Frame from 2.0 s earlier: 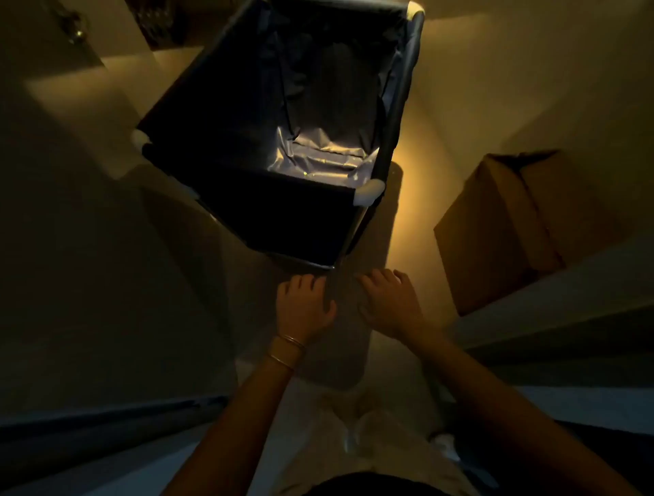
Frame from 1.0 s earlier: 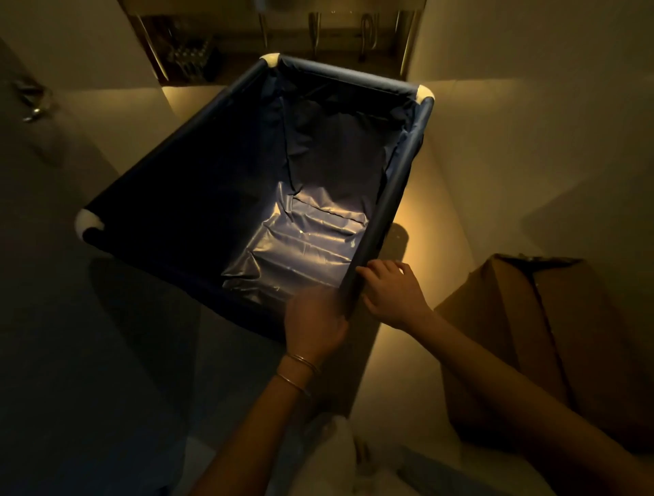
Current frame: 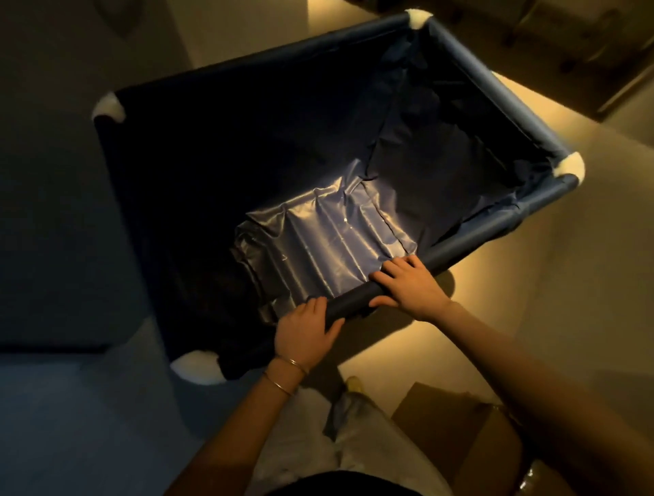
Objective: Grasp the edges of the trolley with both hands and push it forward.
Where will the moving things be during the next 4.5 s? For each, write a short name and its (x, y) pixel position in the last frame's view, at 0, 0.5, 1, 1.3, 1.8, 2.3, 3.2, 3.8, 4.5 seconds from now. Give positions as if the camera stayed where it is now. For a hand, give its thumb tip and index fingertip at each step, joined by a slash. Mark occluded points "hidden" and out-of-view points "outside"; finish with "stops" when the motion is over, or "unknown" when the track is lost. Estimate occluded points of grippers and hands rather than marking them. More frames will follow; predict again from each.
empty navy fabric laundry trolley: (317, 189) (340, 195) (357, 173) (370, 160) (404, 125) (427, 90) (476, 53) (503, 38) (521, 35)
left hand: (341, 320)/(323, 315) (384, 323)/(366, 318) (394, 298)/(376, 291) (404, 279)/(386, 272) (394, 224)/(376, 215) (393, 157)/(378, 150) (390, 70)/(381, 70) (400, 40)/(404, 37) outside
right hand: (366, 295)/(377, 278) (406, 296)/(413, 277) (418, 276)/(425, 258) (429, 258)/(437, 242) (422, 209)/(433, 203) (420, 154)/(434, 157) (433, 93)/(447, 98) (437, 61)/(453, 67) (436, 9)/(450, 20)

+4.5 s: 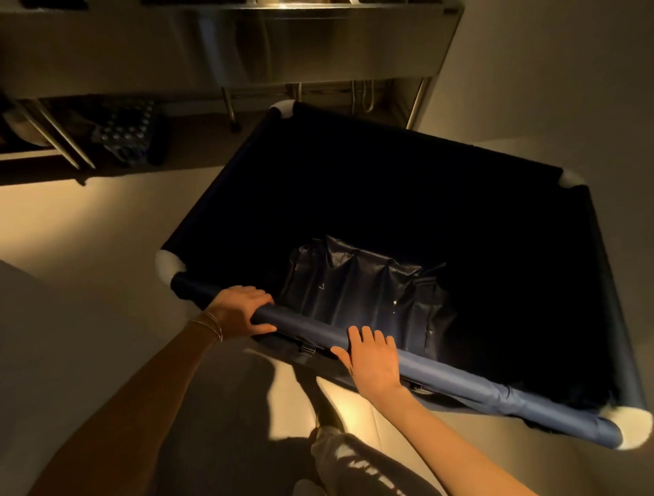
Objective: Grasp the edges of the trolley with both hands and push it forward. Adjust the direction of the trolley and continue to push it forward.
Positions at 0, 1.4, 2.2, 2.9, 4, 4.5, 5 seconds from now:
empty navy fabric laundry trolley: (404, 251) (546, 290) (481, 229) (481, 199) (596, 274) (535, 273) (466, 236)
left hand: (276, 324)/(268, 305) (645, 445)/(616, 401) (576, 341)/(553, 319) (531, 309)/(509, 313) outside (633, 334)/(615, 350) (558, 328)/(537, 340)
right hand: (336, 344)/(353, 328) outside (600, 300)/(569, 279) (559, 281)/(531, 267) outside/(644, 311) (612, 298)/(579, 285) (554, 293)/(523, 280)

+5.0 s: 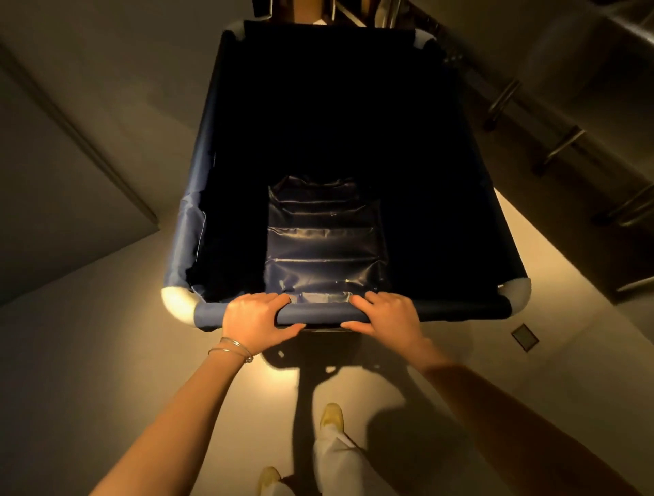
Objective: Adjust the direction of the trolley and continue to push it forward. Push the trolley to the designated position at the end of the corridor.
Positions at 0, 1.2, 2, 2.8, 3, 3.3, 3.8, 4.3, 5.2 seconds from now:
empty navy fabric laundry trolley: (342, 174) (363, 87) (371, 23) outside outside outside outside outside outside
left hand: (301, 318)/(287, 306) (317, 181)/(302, 181) (344, 109)/(328, 110) (349, 47)/(335, 52) (347, 35)/(333, 41) (344, 21)/(330, 27) (338, 1)/(324, 9) outside/(328, 11) (383, 38)/(365, 48)
right hand: (344, 319)/(357, 298) (340, 184)/(355, 189) (364, 116)/(371, 111) (368, 55)/(369, 49) (365, 39)/(364, 34) (362, 26)/(360, 18) (353, 4)/outside (358, 5)/(355, 5) (396, 38)/(389, 33)

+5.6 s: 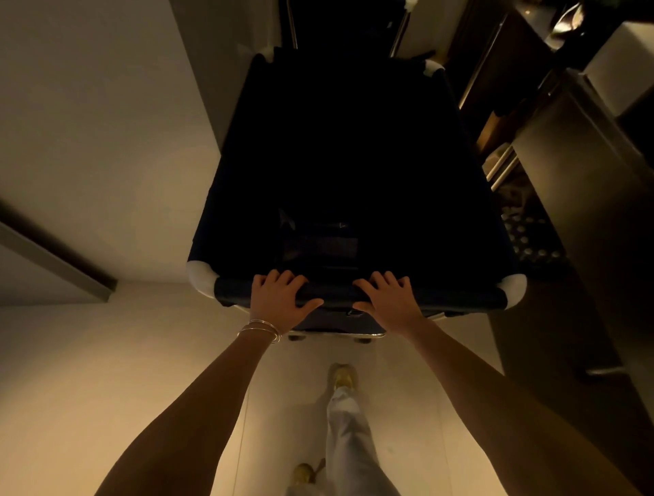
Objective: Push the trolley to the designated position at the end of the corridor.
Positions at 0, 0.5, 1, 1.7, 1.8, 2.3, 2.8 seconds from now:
empty navy fabric laundry trolley: (353, 184) (355, 131) (354, 96) (346, 61) (344, 57) (345, 45) (345, 44)
left hand: (319, 299)/(298, 287) (325, 222)/(303, 223) (327, 175)/(308, 181) (327, 134)/(311, 138) (327, 129)/(311, 134) (329, 106)/(312, 120) (328, 107)/(311, 112)
right hand: (354, 301)/(357, 278) (351, 229)/(355, 215) (350, 185)/(352, 172) (349, 143)/(351, 131) (349, 138)/(351, 127) (349, 123)/(349, 111) (358, 139)/(358, 124)

